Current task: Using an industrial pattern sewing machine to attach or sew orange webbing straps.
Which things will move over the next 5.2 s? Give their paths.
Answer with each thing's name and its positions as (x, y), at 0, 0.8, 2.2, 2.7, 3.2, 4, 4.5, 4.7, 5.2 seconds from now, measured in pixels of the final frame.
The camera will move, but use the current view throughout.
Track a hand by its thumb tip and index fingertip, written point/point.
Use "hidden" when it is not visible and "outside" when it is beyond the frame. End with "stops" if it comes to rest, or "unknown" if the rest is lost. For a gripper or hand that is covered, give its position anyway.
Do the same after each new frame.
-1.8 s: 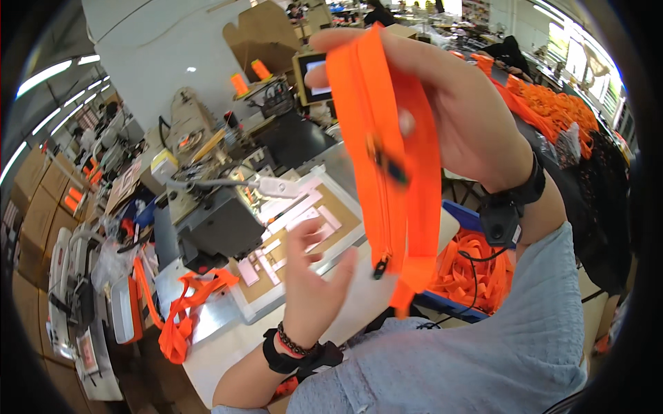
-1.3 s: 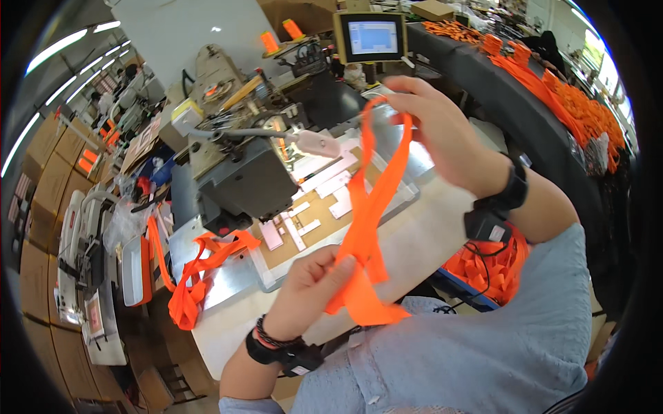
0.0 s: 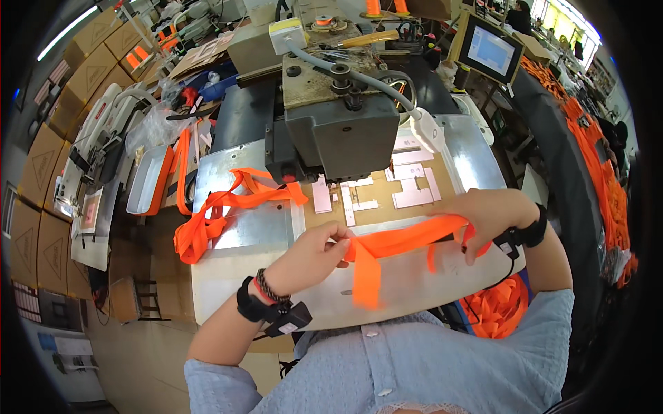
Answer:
orange webbing strap with zipper pouch: (399, 241) (413, 239) (398, 213) (422, 222) (427, 224) (427, 227) (420, 226) (413, 221) (419, 223)
left hand: (351, 246)/(355, 245) (396, 218)/(395, 206) (267, 253)/(286, 250) (375, 221)/(398, 200) (399, 220)/(409, 213) (397, 246)/(415, 203) (382, 208)/(383, 223) (378, 200)/(379, 213) (362, 218)/(357, 221)
right hand: (461, 259)/(422, 219) (405, 252)/(392, 188) (471, 207)/(470, 200) (485, 223)/(479, 213) (495, 224)/(488, 212) (487, 222)/(483, 211) (479, 200)/(473, 193) (427, 198)/(417, 182) (388, 196)/(402, 200)

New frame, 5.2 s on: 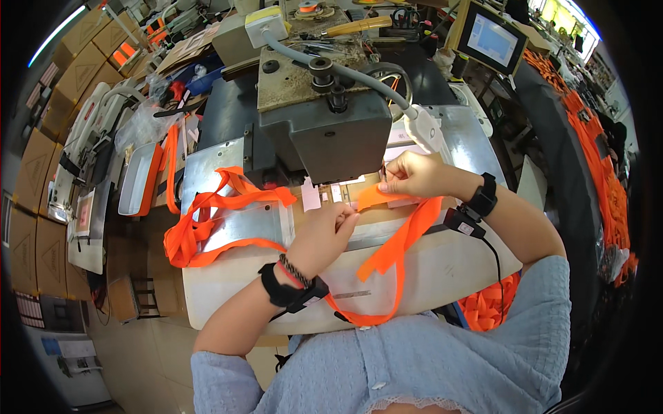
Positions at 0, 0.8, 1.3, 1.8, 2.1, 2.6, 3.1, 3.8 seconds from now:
orange webbing strap with zipper pouch: (414, 223) (405, 225) (408, 216) (477, 202) (468, 170) (466, 185) (473, 188) (422, 192)
left hand: (354, 218)/(349, 219) (362, 242)/(352, 198) (341, 222)/(350, 197) (334, 221)/(348, 198) stops
right hand: (382, 194)/(396, 198) (364, 188)/(384, 189) (399, 302)/(385, 300) (539, 182)/(536, 168) (551, 142)/(545, 138) (587, 159)/(587, 162) (613, 145)/(611, 142) (451, 161)/(448, 165)

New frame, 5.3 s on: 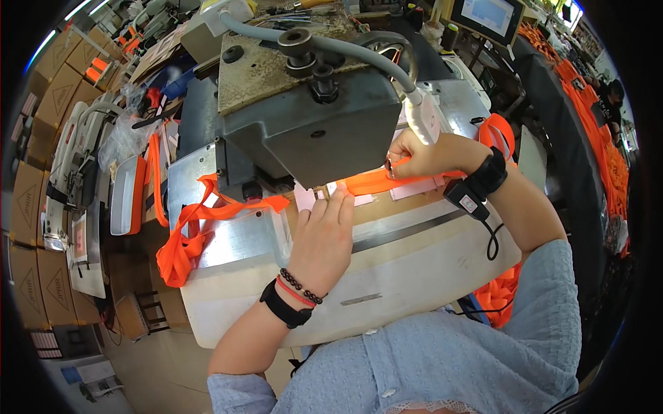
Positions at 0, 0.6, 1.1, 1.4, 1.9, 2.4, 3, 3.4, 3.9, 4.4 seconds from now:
orange webbing strap with zipper pouch: (381, 180) (379, 182) (378, 181) (374, 182) (373, 182) (420, 162) (435, 159) (432, 160) (447, 150) (452, 148)
left hand: (337, 232)/(347, 198) (335, 238)/(349, 205) (350, 234)/(349, 195) (351, 233)/(347, 195) (350, 228)/(345, 191) (341, 226)/(342, 189) (337, 226)/(340, 188) (343, 226)/(343, 190) stops
right hand: (394, 174)/(410, 173) (383, 180)/(393, 170) (383, 181)/(393, 169) (381, 182)/(394, 168) (378, 179)/(390, 165) (470, 90)/(479, 85) (506, 172)/(509, 170) (516, 135)/(522, 138) (375, 191)/(375, 188) (357, 186)/(375, 178)

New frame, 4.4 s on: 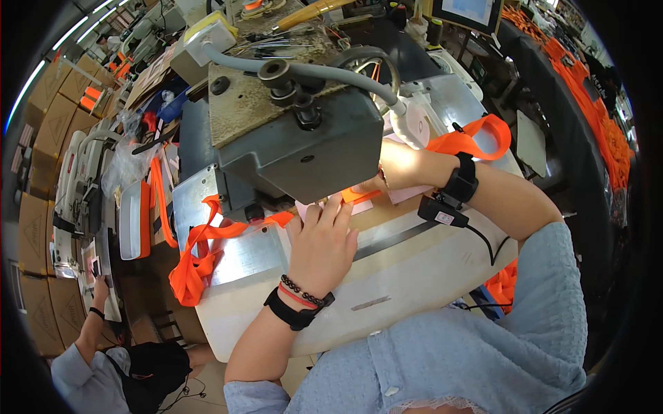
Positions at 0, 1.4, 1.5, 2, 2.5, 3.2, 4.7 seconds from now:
orange webbing strap with zipper pouch: (448, 145) (444, 144) (443, 144) (436, 157) (437, 156) (447, 136) (406, 142)
left hand: (352, 235)/(346, 206) (349, 245)/(344, 206) (350, 245)/(344, 203) (349, 245)/(342, 205) (370, 238)/(357, 196) (382, 231)/(364, 192) (359, 248)/(360, 207)
right hand: (358, 193)/(374, 183) (351, 192)/(363, 177) (350, 193)/(361, 178) (496, 174)/(501, 166) (496, 182)/(502, 179) (395, 184)/(391, 178) (355, 190)/(359, 179)

